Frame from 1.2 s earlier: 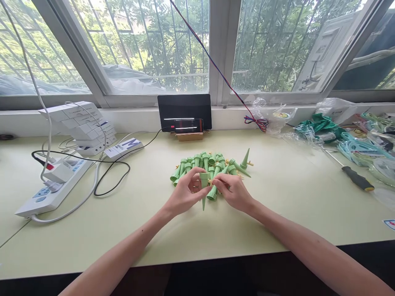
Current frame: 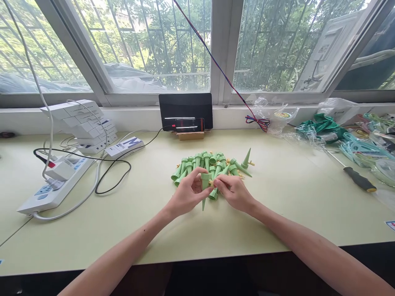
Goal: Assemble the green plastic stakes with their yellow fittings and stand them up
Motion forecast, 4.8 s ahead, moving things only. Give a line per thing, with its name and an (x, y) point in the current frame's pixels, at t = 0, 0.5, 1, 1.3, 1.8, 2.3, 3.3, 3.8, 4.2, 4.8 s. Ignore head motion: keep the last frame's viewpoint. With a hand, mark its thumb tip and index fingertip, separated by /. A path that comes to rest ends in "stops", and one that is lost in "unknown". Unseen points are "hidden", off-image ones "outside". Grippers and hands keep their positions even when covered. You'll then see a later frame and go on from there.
green plastic stake: (205, 187) (205, 187) (205, 187) (204, 188) (204, 187) (202, 185) (217, 189) (219, 181) (258, 145) (257, 140)
small yellow fitting: (211, 182) (211, 182) (211, 182) (211, 183) (211, 182) (208, 173) hidden hidden hidden hidden
left hand: (214, 188)/(209, 177) (213, 188)/(209, 178) (213, 188)/(209, 178) (213, 188)/(209, 178) (213, 189)/(209, 178) (204, 170)/(200, 170) (209, 178)/(211, 186) (208, 178)/(206, 189) stops
right hand: (215, 180)/(217, 191) (215, 180)/(220, 193) (213, 178)/(221, 193) (214, 179)/(221, 193) (214, 179)/(221, 193) (216, 179)/(214, 173) (212, 188)/(207, 181) (215, 183)/(210, 179) (258, 146)/(254, 146) (256, 140)/(254, 141)

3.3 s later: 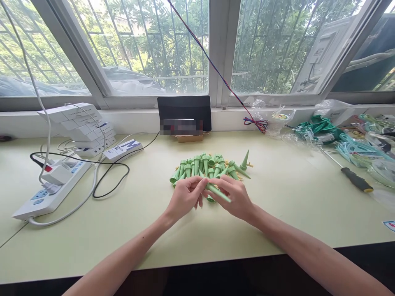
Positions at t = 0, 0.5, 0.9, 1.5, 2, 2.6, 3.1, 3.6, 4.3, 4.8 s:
green plastic stake: (216, 192) (218, 183) (256, 147) (255, 142) (249, 150) stops
left hand: (208, 180)/(210, 188) (207, 180)/(205, 192) (208, 181)/(206, 191) (209, 182)/(207, 193) (209, 182)/(207, 193) (209, 182)/(206, 194) (211, 185)/(209, 195) (210, 186)/(208, 196) (210, 185)/(208, 195) (209, 181)/(209, 179)
right hand: (210, 191)/(206, 184) (214, 185)/(209, 182) (256, 148)/(252, 148) (254, 141)/(252, 143) (247, 149)/(248, 152) (252, 146)/(260, 138) (228, 167)/(226, 169) (220, 180)/(219, 176) (223, 176)/(221, 176) (217, 181)/(216, 177)

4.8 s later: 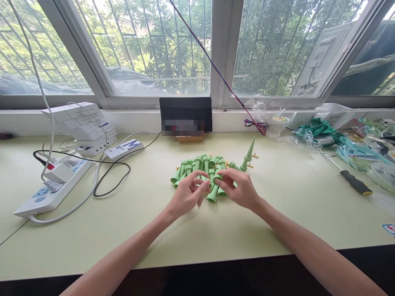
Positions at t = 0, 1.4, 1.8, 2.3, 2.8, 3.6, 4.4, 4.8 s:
green plastic stake: (220, 178) (194, 175) (194, 175) (195, 176) stops
left hand: (210, 181)/(210, 180) (195, 171)/(195, 167) (194, 171)/(195, 166) (195, 171)/(196, 168) (196, 171)/(197, 169) stops
right hand: (218, 182)/(216, 178) (211, 199)/(207, 196) (213, 197)/(211, 195) (210, 195)/(210, 196) (208, 196)/(212, 198) (209, 201)/(210, 203) (209, 204)/(208, 202) (207, 205)/(209, 204)

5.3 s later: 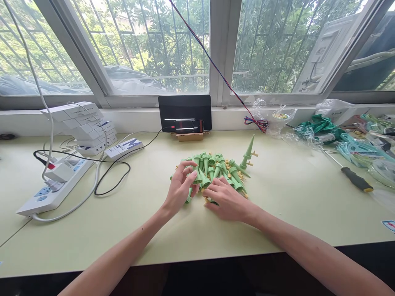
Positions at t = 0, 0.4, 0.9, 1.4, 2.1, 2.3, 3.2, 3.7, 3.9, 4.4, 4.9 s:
green plastic stake: (196, 177) (196, 177) (197, 177) (201, 175) (205, 174) (204, 174) (203, 170) (206, 171) stops
small yellow fitting: (206, 200) (204, 198) (209, 187) (210, 181) (212, 176) stops
left hand: (198, 171)/(198, 168) (198, 172)/(199, 168) (197, 172)/(198, 168) (207, 179)/(203, 168) (210, 184)/(207, 167) (211, 185)/(206, 167) (209, 183)/(209, 171) (210, 185)/(215, 177) (209, 186)/(214, 177) (210, 186)/(211, 184) (210, 186)/(214, 182)
right hand: (206, 203)/(206, 201) (204, 200)/(200, 198) (210, 188)/(208, 190) (215, 180)/(217, 182) (217, 176)/(217, 176) (217, 177)/(216, 177) (216, 177)/(213, 178) (218, 177)/(216, 179) stops

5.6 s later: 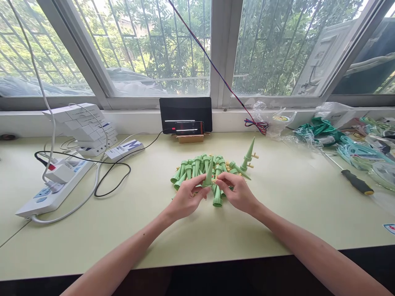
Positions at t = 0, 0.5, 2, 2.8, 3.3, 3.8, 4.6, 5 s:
right hand: (217, 180)/(219, 188) (217, 180)/(220, 189) (218, 182)/(225, 192) stops

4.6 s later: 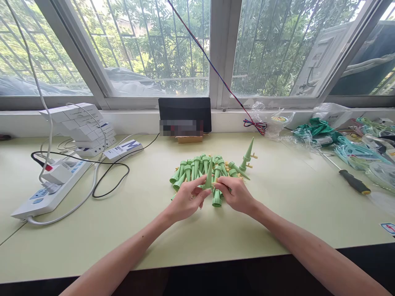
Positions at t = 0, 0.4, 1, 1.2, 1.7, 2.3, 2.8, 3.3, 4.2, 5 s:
left hand: (210, 190)/(213, 176) (209, 189)/(212, 174) (209, 191)/(214, 177) (209, 191)/(216, 177) (211, 192)/(216, 178) (211, 193)/(215, 181) (213, 193)/(213, 194) (213, 194)/(214, 190) (211, 193)/(215, 182) (214, 193)/(218, 185)

